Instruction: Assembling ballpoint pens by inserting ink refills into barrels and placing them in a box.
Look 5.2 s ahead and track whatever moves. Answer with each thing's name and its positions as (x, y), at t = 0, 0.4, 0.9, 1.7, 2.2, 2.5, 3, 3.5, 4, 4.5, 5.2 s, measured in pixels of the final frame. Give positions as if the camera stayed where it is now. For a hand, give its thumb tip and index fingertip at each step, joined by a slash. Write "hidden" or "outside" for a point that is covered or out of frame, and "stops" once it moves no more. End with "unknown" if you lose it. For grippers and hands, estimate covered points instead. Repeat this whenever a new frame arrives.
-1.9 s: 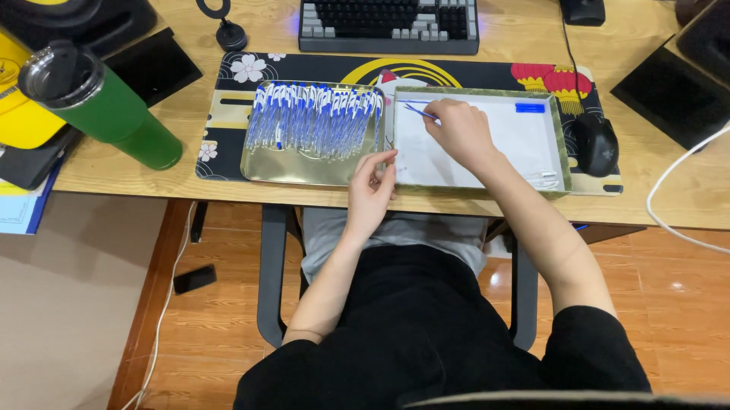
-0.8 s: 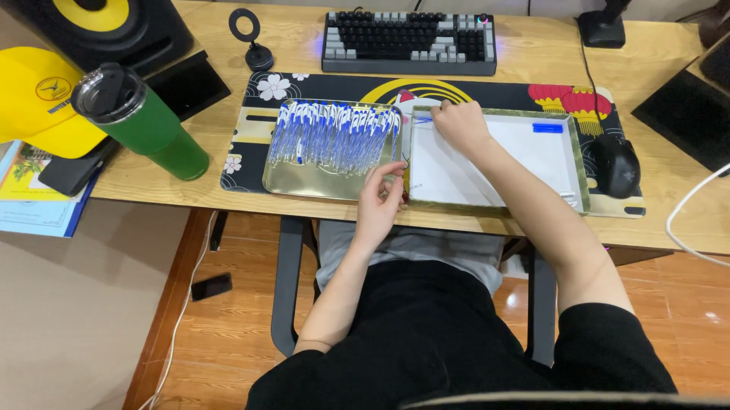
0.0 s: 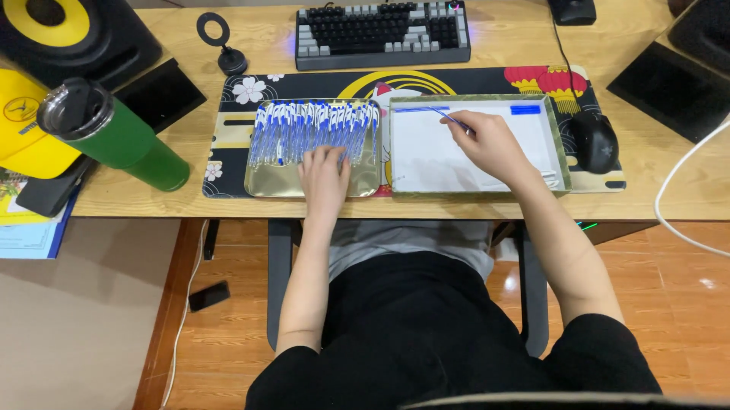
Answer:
blue ink refill: (453, 120) (441, 151) (435, 165) (496, 167) (468, 174) (490, 180) (470, 195) (462, 199) (445, 206) (450, 203) (457, 199)
clear ballpoint pen barrel: hidden hidden (329, 141) (442, 185) (442, 199) (423, 196) (418, 188) (420, 197) (413, 187) (415, 189) (419, 191)
left hand: (346, 161)/(345, 153) (345, 164)/(339, 161) (350, 166)/(341, 166) (412, 195)/(413, 190) (437, 208)/(443, 200) (433, 202)/(428, 188) (421, 194)/(418, 184) (420, 191)/(422, 178) (414, 189)/(408, 177) stops
right hand: (452, 125)/(444, 120) (438, 155)/(427, 152) (433, 170)/(422, 168) (477, 172)/(468, 165) (461, 185)/(447, 180) (474, 175)/(458, 181) (456, 187)/(443, 189) (445, 191)/(434, 190) (430, 198)/(423, 191) (434, 194)/(426, 190) (439, 192)/(431, 188)

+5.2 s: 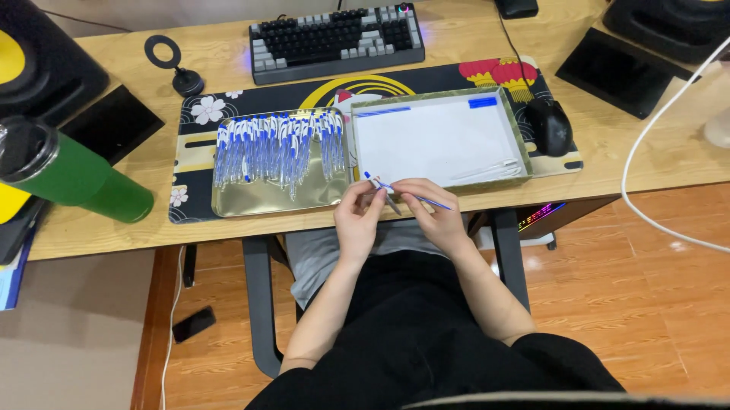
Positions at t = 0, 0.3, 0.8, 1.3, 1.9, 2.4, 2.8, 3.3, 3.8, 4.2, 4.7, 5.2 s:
blue ink refill: (420, 197) (419, 196) (421, 184) (448, 171) (431, 184) (476, 181) (501, 109) (486, 100) (473, 93) (465, 89) (410, 180) (450, 138)
clear ballpoint pen barrel: (384, 194) (384, 191) (384, 192) (381, 196) (387, 207) (402, 209) (393, 204) (389, 199) (391, 202) (390, 200) (382, 198) (392, 164)
blue pen plunger: hidden hidden hidden hidden (403, 190) (430, 186) (470, 119) (472, 104) (476, 104) hidden hidden hidden
left hand: (383, 191)/(377, 183) (391, 193)/(383, 183) (394, 201)/(387, 188) (392, 200)/(380, 188) (395, 206)/(386, 200) (409, 216)/(408, 205) (403, 209)/(402, 195) (397, 206)/(396, 192) (400, 206)/(399, 193) (399, 204)/(397, 183) (375, 193)/(361, 164) (357, 182)/(356, 173)
right hand: (402, 193)/(393, 190) (401, 191)/(394, 189) (403, 187)/(398, 189) (434, 173)/(431, 159) (400, 193)/(402, 184) (441, 176)/(438, 173) (472, 115)/(473, 109) (475, 100)/(475, 95) (477, 103)/(479, 99) (463, 100)/(462, 95) (394, 192)/(392, 191) (410, 168)/(405, 153)

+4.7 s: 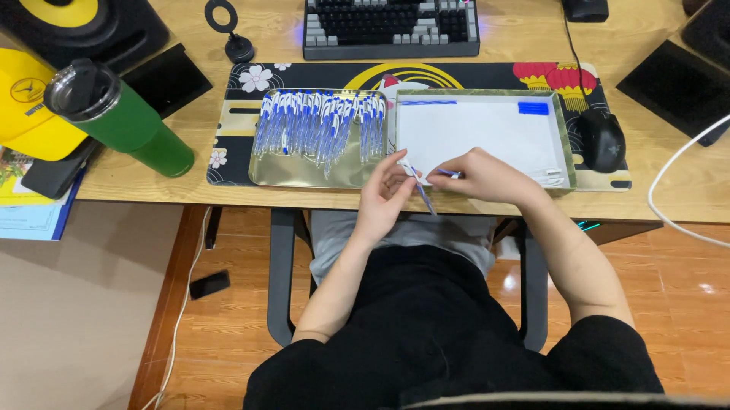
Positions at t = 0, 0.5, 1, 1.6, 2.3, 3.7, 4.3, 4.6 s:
blue ink refill: (449, 173) (500, 135) (492, 124) (510, 129) (526, 148) (406, 164) (409, 151) (424, 142)
clear ballpoint pen barrel: (419, 187) (435, 154) (449, 122) (523, 161) (529, 176) stops
blue ink refill: hidden hidden (431, 173) (413, 150) (412, 145) (386, 142) (385, 142) (396, 142)
left hand: (411, 181)/(402, 150) (394, 168)/(395, 158) (429, 188)/(428, 179) (409, 177)/(413, 170) (408, 176)/(413, 167) (387, 167)/(389, 157) (387, 167)/(389, 157) (396, 170)/(400, 162)
right hand: (432, 183)/(428, 182) (452, 160)/(449, 145) (446, 130)/(440, 120) (507, 146)/(505, 142) (519, 167)/(527, 170) (399, 183)/(400, 176) (405, 170)/(406, 162) (399, 149)/(391, 148)

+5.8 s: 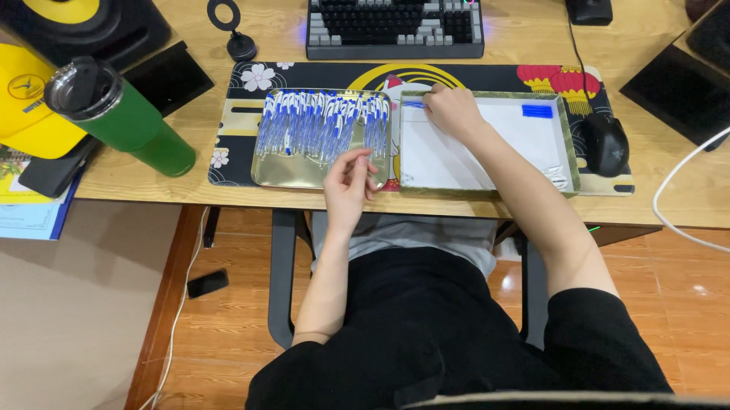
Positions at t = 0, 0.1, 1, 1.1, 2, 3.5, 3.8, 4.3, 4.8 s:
blue ink refill: (415, 106) (413, 107) (410, 104) (414, 103) (536, 152) (488, 184) (485, 188) (488, 196) (471, 204)
clear ballpoint pen barrel: hidden hidden hidden hidden (357, 127) (446, 193) (431, 190) (439, 188) (434, 196)
left hand: (360, 158)/(368, 152) (361, 159)/(370, 152) (373, 162)/(381, 155) (383, 163)/(391, 156) (377, 153)/(369, 149) (441, 202)/(443, 189) (427, 186)/(434, 178) (434, 192)/(436, 179) (435, 191)/(432, 178)
right hand: (429, 108)/(428, 105) (428, 107)/(426, 105) (422, 106)/(423, 99) (425, 105)/(427, 97) (524, 157)/(502, 158) (474, 179)/(452, 171) (479, 179)/(452, 188) (455, 188)/(449, 182) (442, 191)/(438, 186)

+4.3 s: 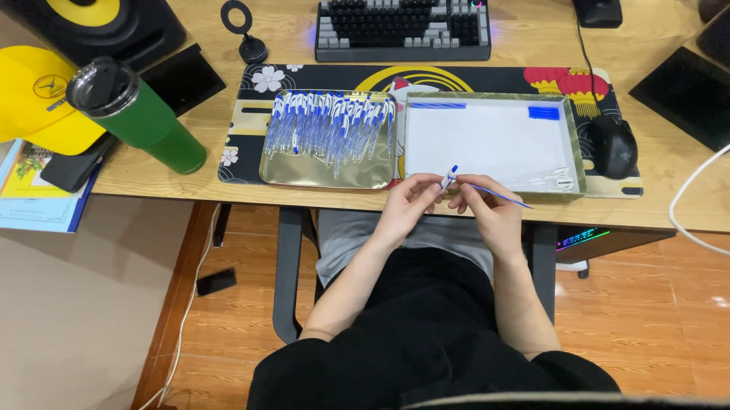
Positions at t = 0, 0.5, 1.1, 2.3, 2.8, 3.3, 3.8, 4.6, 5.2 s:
blue ink refill: (494, 194) (476, 201) (462, 216) (480, 193) (507, 177) (492, 193) (531, 191) (534, 136) (535, 111)
clear ballpoint pen barrel: (445, 186) (440, 194) (432, 185) (439, 197) (435, 192) (438, 200) (456, 200) (444, 194) (445, 195)
blue pen plunger: hidden hidden hidden hidden hidden (457, 185) (477, 185) (537, 113) (537, 116)
left hand: (440, 190)/(442, 177) (441, 190)/(439, 177) (433, 185)/(429, 175) (446, 200)/(438, 181) (445, 197)/(435, 180) (448, 201)/(445, 188) (460, 208)/(459, 190) (451, 202)/(454, 184) (452, 202)/(454, 186)
right hand: (461, 186)/(454, 180) (448, 188)/(444, 183) (439, 193)/(436, 185) (448, 190)/(444, 189) (488, 178)/(474, 165) (452, 186)/(456, 180) (485, 177)/(482, 174) (540, 100)/(548, 101) (538, 110)/(541, 107)

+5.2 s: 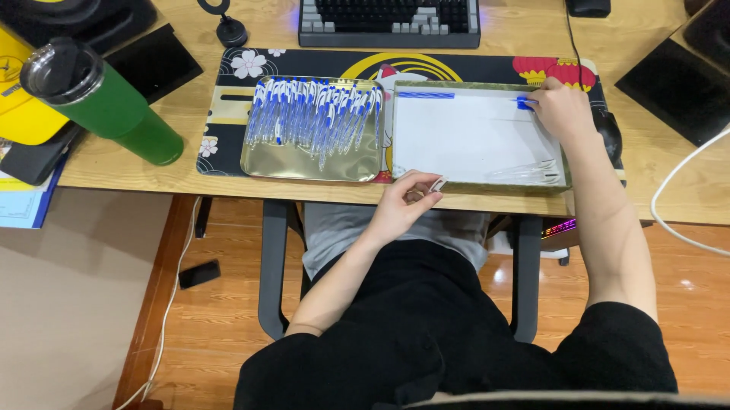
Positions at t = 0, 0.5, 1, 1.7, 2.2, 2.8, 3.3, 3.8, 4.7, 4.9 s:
blue ink refill: (522, 101) (526, 96) (462, 162) (499, 122) (459, 142) (498, 142) (524, 141) (532, 140) (425, 137) (415, 142)
clear ballpoint pen barrel: (432, 188) (426, 181) (405, 178) (419, 143) (415, 135) (507, 92) (537, 166) (528, 168) stops
blue ink refill: hidden hidden hidden hidden (418, 157) (438, 162) (436, 158) (440, 158) (454, 188) (451, 187)
left hand: (439, 195)/(442, 179) (431, 188)/(435, 171) (400, 170)/(392, 140) (377, 158)/(379, 142) (421, 177)/(423, 167) (427, 184)/(432, 177) (425, 184)/(429, 174) (427, 185)/(432, 177) (437, 204)/(445, 199) (435, 203)/(443, 198)
right hand: (526, 100)/(529, 97) (525, 96)/(529, 92) (435, 170)/(431, 166) (449, 142)/(443, 131) (413, 154)/(411, 146) (511, 111)/(504, 90) (524, 157)/(524, 153) (523, 152)/(524, 155) (413, 155)/(410, 149) (403, 166)/(403, 159)

